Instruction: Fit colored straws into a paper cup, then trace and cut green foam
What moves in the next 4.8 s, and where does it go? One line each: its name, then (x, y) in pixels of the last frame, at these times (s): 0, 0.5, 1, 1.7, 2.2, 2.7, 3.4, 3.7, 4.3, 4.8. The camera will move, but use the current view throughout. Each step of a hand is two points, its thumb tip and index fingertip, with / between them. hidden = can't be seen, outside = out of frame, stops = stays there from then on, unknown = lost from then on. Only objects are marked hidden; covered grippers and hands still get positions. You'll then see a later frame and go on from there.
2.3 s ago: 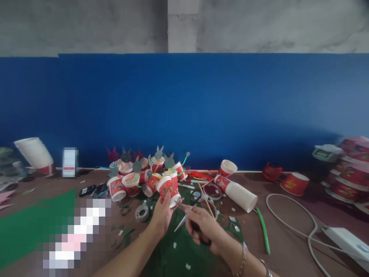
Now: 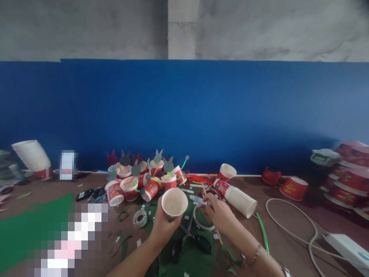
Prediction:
red paper cup: (174, 204) (177, 208) (181, 214) (185, 218) (185, 217) (167, 198) (172, 201) (168, 197) (171, 200) (168, 198)
long wooden stick: (216, 226) (240, 198) (208, 209) (208, 214) (202, 220) (159, 189) (171, 203) (173, 217) (177, 219) (182, 234)
left hand: (181, 213)/(171, 198) (186, 215)/(175, 197) (188, 222)/(180, 202) (190, 226)/(183, 206) (190, 225)/(182, 205) (182, 207)/(181, 199) (177, 205)/(182, 206) (172, 199)/(175, 200) (174, 202)/(179, 204) (170, 201)/(174, 202)
right hand: (209, 205)/(203, 202) (229, 190)/(217, 197) (198, 207)/(198, 216) (195, 213)/(194, 222) (197, 217)/(193, 223) (200, 210)/(193, 200) (176, 228)/(179, 238) (173, 228)/(177, 241) (176, 223)/(177, 234) (176, 225)/(177, 237)

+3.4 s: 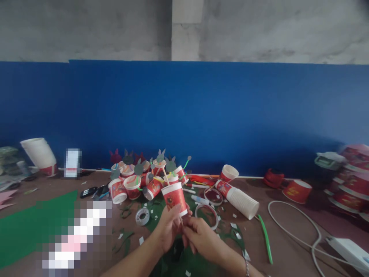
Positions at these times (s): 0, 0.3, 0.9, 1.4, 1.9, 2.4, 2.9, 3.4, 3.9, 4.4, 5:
red paper cup: (175, 200) (171, 196) (174, 199) (171, 197) (174, 200) (171, 197) (170, 197) (171, 198) (170, 196) (166, 193) (187, 214)
long wooden stick: (175, 202) (178, 215) (181, 218) (186, 232) (192, 243) (195, 243) (195, 247) (196, 249) (196, 243) (231, 237) (234, 230)
left hand: (180, 205)/(184, 206) (175, 198)/(177, 200) (177, 202)/(181, 204) (173, 200)/(176, 201) (176, 202)/(181, 203) (174, 198)/(177, 201) (174, 196)/(179, 203) (175, 198)/(178, 203) (173, 196)/(176, 202) (179, 203)/(170, 191) (193, 228)/(184, 202)
right hand: (179, 227)/(181, 238) (176, 227)/(179, 240) (178, 222)/(180, 233) (178, 225)/(179, 236) (180, 225)/(181, 230) (179, 224)/(181, 232) (180, 224)/(180, 238) (180, 225)/(187, 240) (184, 224)/(189, 240) (207, 210)/(207, 217) (186, 230)/(185, 198)

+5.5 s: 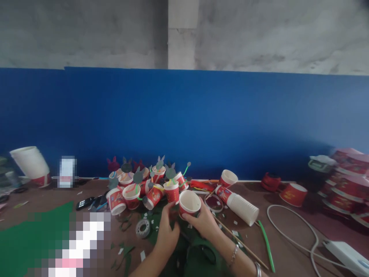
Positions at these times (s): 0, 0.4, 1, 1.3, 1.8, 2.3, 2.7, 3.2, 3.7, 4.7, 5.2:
red paper cup: (189, 206) (182, 212) stops
left hand: (180, 223)/(175, 204) (169, 222)/(169, 204) (168, 219)/(169, 204) (168, 220)/(168, 203) (171, 220)/(172, 204) (169, 220)/(169, 203) (169, 221)/(169, 204) (171, 221)/(171, 204) (171, 218)/(169, 200) (177, 182)/(174, 178) (168, 178)/(163, 173)
right hand: (185, 217)/(187, 198) (183, 228)/(184, 206) (204, 203)/(198, 204) (202, 212)/(196, 208) (201, 210)/(196, 207) (197, 186)/(198, 182) (194, 184)/(195, 181) (187, 184)/(187, 180) (193, 180)/(194, 179) (205, 194)/(207, 202) (207, 185)/(208, 185)

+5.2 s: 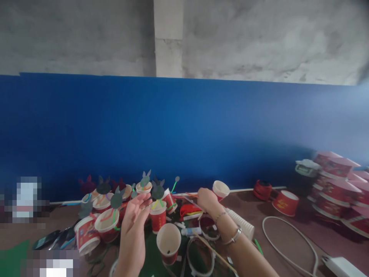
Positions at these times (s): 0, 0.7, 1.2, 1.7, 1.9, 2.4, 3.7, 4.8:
bunch of colored straws: hidden hidden (183, 192) (193, 191) (203, 187) (167, 214) (157, 214) (176, 249)
left hand: (148, 203)/(144, 195) (142, 200)/(138, 193) (144, 199)/(142, 193) (152, 201)/(150, 193) (155, 203)/(153, 195) (162, 202)/(167, 197) (156, 202)/(161, 198) (185, 249)/(189, 245)
right hand: (198, 199)/(199, 199) (174, 200)/(174, 195) (180, 200)/(180, 194) (200, 196)/(200, 192) (212, 193)/(213, 197) (185, 217)/(181, 220) (172, 216)/(175, 231) (187, 244)/(176, 235)

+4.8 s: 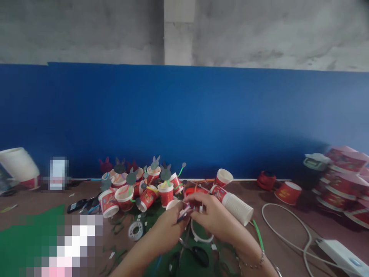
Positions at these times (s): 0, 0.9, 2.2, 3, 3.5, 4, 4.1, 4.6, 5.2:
bunch of colored straws: (183, 215) (170, 219) (177, 221) (175, 218) (176, 217) (175, 214) (175, 214) (152, 203) (145, 202)
left hand: (191, 215)/(193, 214) (177, 193)/(179, 201) (192, 205)/(192, 218) (187, 196)/(186, 208) (186, 197)/(186, 210) (187, 196)/(184, 208) (187, 196)/(184, 207) (162, 180)/(163, 190) (155, 177)/(156, 184)
right hand: (192, 212)/(183, 205) (180, 223)/(172, 226) (182, 197)/(180, 208) (191, 191)/(179, 186) (192, 190)/(181, 187) (187, 193)/(177, 186) (187, 193)/(178, 186) (165, 217)/(158, 222) (156, 214)/(153, 214)

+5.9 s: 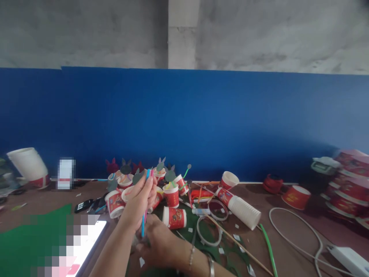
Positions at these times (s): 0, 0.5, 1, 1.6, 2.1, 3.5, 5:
bunch of colored straws: (146, 202) (168, 209) (173, 210) (172, 216) stops
small clear tape roll: (140, 240) (191, 199) (194, 202) (194, 204) (194, 205) (195, 210) (194, 205)
left hand: (156, 176)/(156, 185) (180, 189)/(180, 192) (195, 202)/(194, 202) (191, 206)/(191, 203) (192, 205)/(188, 203) (192, 213)/(189, 209) (195, 208)/(190, 204)
right hand: (140, 248)/(138, 240) (193, 201)/(190, 201) (193, 201)/(191, 210) (193, 207)/(193, 211) (193, 207)/(192, 212) (192, 213)/(197, 218) (195, 205)/(194, 211)

